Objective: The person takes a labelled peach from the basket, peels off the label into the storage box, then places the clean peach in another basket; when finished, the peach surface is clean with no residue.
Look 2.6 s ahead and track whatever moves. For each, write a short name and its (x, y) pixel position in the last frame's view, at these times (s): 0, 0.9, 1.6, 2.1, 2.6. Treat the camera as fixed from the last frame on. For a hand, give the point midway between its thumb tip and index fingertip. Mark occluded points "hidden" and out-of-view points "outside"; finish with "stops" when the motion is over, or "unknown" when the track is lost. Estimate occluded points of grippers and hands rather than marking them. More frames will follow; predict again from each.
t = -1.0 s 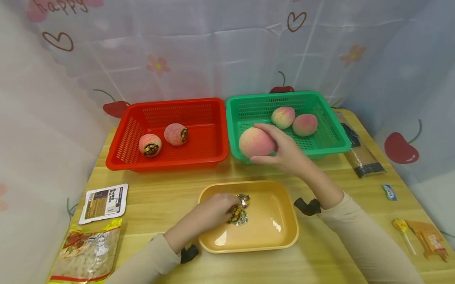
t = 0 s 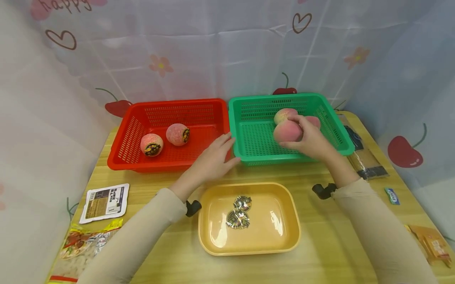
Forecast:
right hand: (286, 131) (287, 134) (288, 133) (275, 122) (231, 128)

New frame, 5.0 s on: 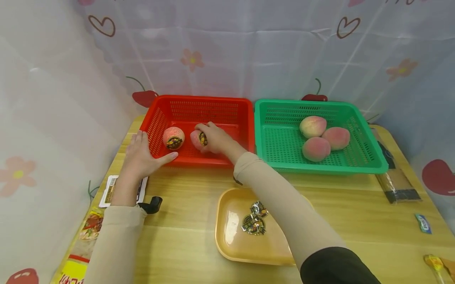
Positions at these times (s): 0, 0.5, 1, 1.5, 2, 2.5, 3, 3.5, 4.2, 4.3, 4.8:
pink peach: (200, 140) (203, 133) (227, 128) (240, 138) (245, 144) (247, 148) (250, 149) (251, 149) (278, 148) (280, 149) (290, 152)
black and gold sticker label: (203, 139) (205, 131) (227, 126) (239, 137) (243, 144) (244, 150) (246, 152) (247, 152) (254, 216) (255, 220) (250, 231)
right hand: (199, 138) (204, 133) (223, 128) (236, 138) (240, 142) (241, 147) (243, 149) (248, 148) (275, 146) (277, 148) (287, 150)

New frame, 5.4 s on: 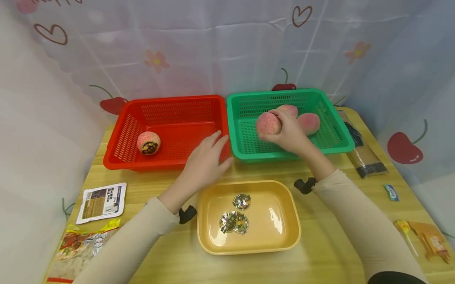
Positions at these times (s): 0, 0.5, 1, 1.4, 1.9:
pink peach: (269, 125) (259, 124) stops
left hand: (233, 148) (241, 147) (240, 148) (232, 147) (161, 145)
right hand: (265, 125) (259, 121) (259, 121) (251, 111) (214, 125)

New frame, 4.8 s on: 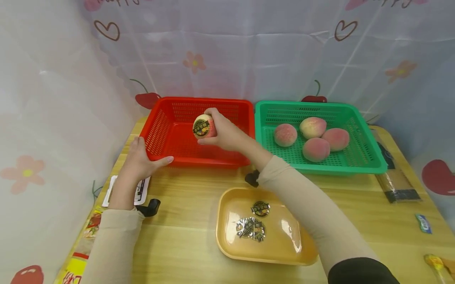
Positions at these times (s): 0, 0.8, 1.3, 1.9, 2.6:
pink peach: (205, 127) (242, 138) (245, 143) (248, 148) (259, 148)
black and gold sticker label: (201, 128) (241, 141) (244, 147) (246, 156) (249, 162)
left hand: (159, 146) (237, 146) (245, 150) (246, 157) (249, 160)
right hand: (203, 129) (236, 138) (239, 143) (244, 147) (253, 147)

